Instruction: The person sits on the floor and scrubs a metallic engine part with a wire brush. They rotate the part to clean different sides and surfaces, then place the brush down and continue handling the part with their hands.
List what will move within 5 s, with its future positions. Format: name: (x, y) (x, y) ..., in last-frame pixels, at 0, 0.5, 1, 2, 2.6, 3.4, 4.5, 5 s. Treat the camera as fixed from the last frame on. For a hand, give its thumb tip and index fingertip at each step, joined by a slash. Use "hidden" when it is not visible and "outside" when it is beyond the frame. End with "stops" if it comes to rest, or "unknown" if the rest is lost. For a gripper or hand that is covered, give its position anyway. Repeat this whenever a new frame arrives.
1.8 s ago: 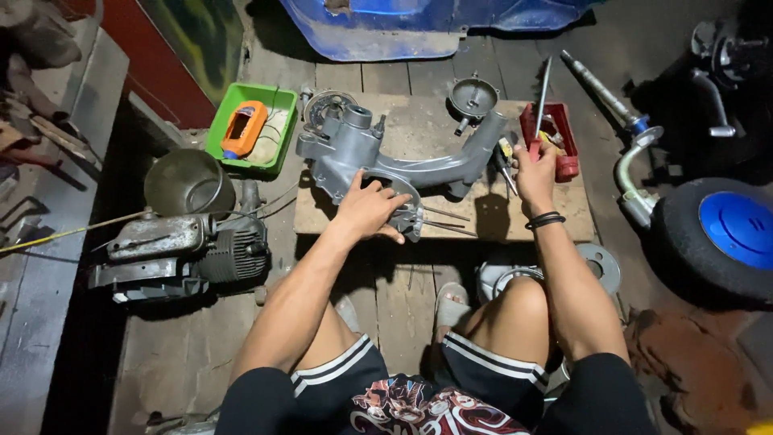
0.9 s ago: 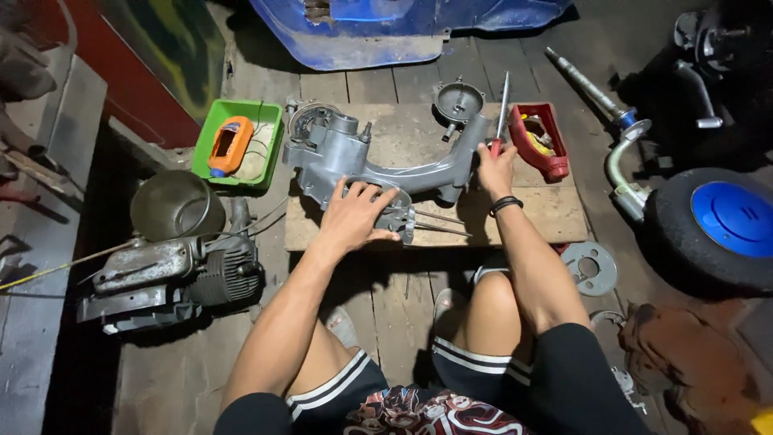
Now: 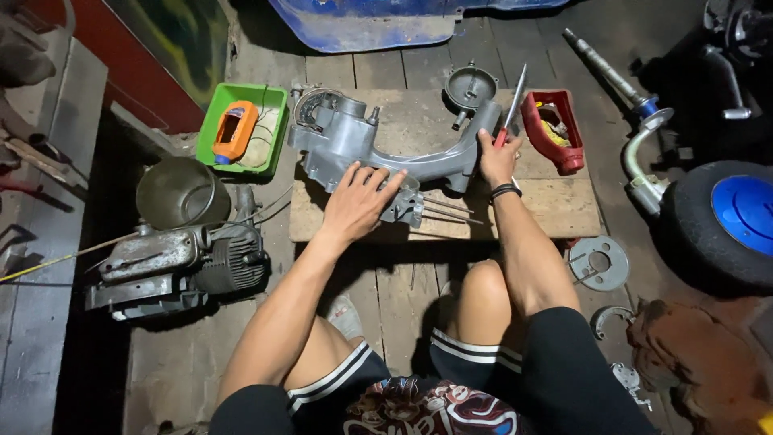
gray metal engine crankcase: (384, 162) (390, 161) (389, 165) (382, 179) (381, 217) (380, 212) (380, 203) (379, 201)
red-handled wire brush: (510, 114) (513, 112) (508, 115) (525, 111) (511, 128) (496, 129) (490, 134) (492, 139)
left hand: (376, 220)/(400, 172) (376, 218)/(400, 182) (385, 206)/(397, 193) (387, 220)/(401, 210) (381, 261)/(404, 210) (386, 247)/(403, 198) (392, 223)/(400, 169) (405, 224)/(400, 167)
right hand: (480, 127)/(508, 133) (481, 124)/(506, 132) (503, 124)/(502, 137) (510, 122)/(506, 134) (499, 143)/(502, 154) (490, 150)/(496, 158) (496, 161)/(505, 159) (502, 166)/(512, 160)

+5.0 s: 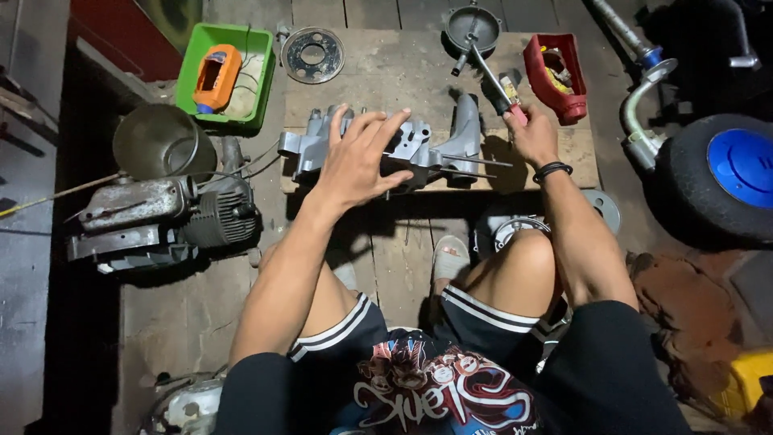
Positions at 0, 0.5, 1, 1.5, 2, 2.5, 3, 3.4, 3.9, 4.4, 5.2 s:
red-handled wire brush: (498, 87) (493, 94) (494, 97) (494, 98) (492, 99) (492, 102) (493, 102) (494, 100) (495, 100) (500, 98) (503, 97)
left hand: (409, 175)/(406, 110) (390, 143)/(374, 97) (420, 168)/(420, 119) (423, 171)/(421, 116) (436, 177)/(422, 105) (434, 171)/(423, 102) (436, 170)/(420, 102) (432, 170)/(420, 100) (432, 171)/(418, 102) (377, 123)/(362, 112) (400, 162)/(397, 140)

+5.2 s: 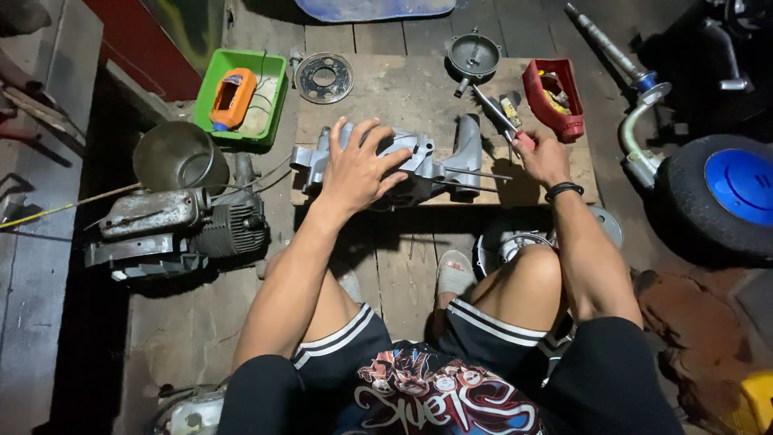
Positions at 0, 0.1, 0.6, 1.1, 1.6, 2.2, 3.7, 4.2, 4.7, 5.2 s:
red-handled wire brush: (504, 118) (503, 118) (504, 106) (508, 88) (477, 106) (439, 124) (527, 100) (544, 91) (571, 88) (567, 86)
left hand: (405, 175)/(403, 154) (405, 176)/(403, 155) (407, 162)/(400, 122) (391, 158)/(388, 123) (365, 182)/(353, 139) (357, 188)/(347, 144) (341, 144)/(332, 128) (327, 151)/(323, 135) (333, 157)/(327, 141) (327, 157)/(327, 143)
right hand: (513, 143)/(522, 136) (513, 143)/(522, 136) (514, 136)/(524, 130) (517, 121)/(525, 112) (488, 116)/(511, 115) (456, 116)/(485, 120) (539, 107)/(541, 126) (540, 120)/(555, 119) (557, 118)/(573, 115) (555, 115)/(568, 117)

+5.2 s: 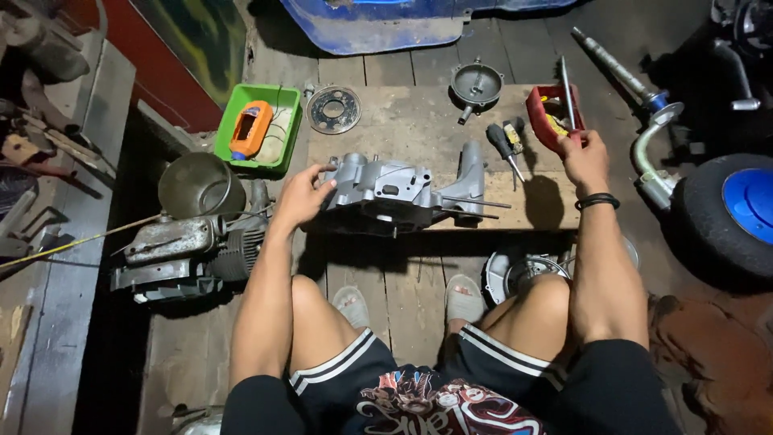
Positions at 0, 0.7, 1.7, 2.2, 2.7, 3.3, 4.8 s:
gray metal engine crankcase: (389, 193) (390, 193) (398, 191) (398, 191) (393, 184) (390, 177) (395, 178)
red-handled wire brush: (570, 109) (536, 127) (515, 168) (529, 138) (515, 158) (497, 155) (520, 176)
left hand: (333, 185)/(333, 172) (338, 184)/(336, 167) (375, 165)/(377, 146) (401, 181)/(399, 155) (422, 178)/(407, 149) stops
right hand: (559, 138)/(573, 138) (543, 153)/(552, 152) (537, 171)/(547, 188) (533, 155)/(536, 157) (536, 155)/(544, 175) (513, 145)/(517, 168) (542, 177)/(552, 192)

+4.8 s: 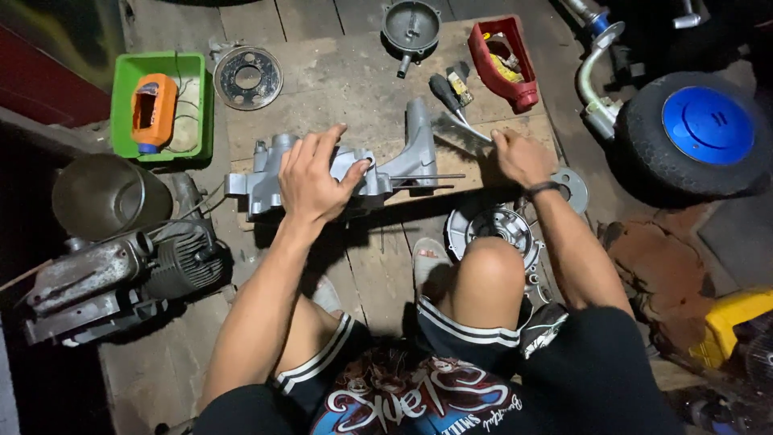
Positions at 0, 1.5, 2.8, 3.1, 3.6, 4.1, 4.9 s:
red-handled wire brush: (472, 132) (439, 120) (440, 114) (458, 157) (464, 168) (461, 159) (452, 174)
left hand: (370, 162)/(343, 128) (375, 160)/(349, 124) (378, 167)/(357, 136) (378, 170)/(359, 139) stops
right hand: (495, 133)/(506, 144) (453, 149)/(447, 127) (451, 143)/(447, 119) (468, 185)/(464, 162) (474, 201)/(473, 178) (469, 188)/(468, 167) (478, 208)/(467, 186)

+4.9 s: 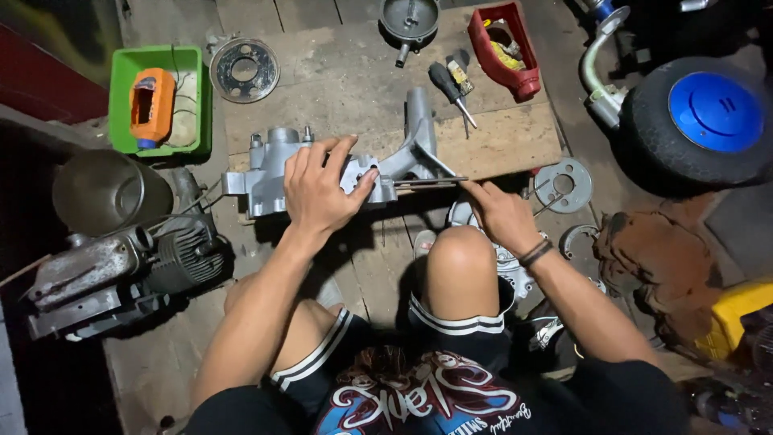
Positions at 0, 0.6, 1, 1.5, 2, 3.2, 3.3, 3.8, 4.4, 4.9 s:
red-handled wire brush: (448, 169) (453, 169) (443, 156) (435, 126) (440, 129) (449, 161) (436, 140) (457, 164) (451, 157) (431, 126)
right hand: (475, 204)/(463, 181) (473, 198)/(478, 187) (465, 181)/(468, 172) (456, 151)/(462, 144) (461, 154)/(467, 146) (474, 187)/(482, 182) (458, 165)/(467, 161) (484, 190)/(490, 183) (478, 185)/(483, 177) (453, 154)/(460, 146)

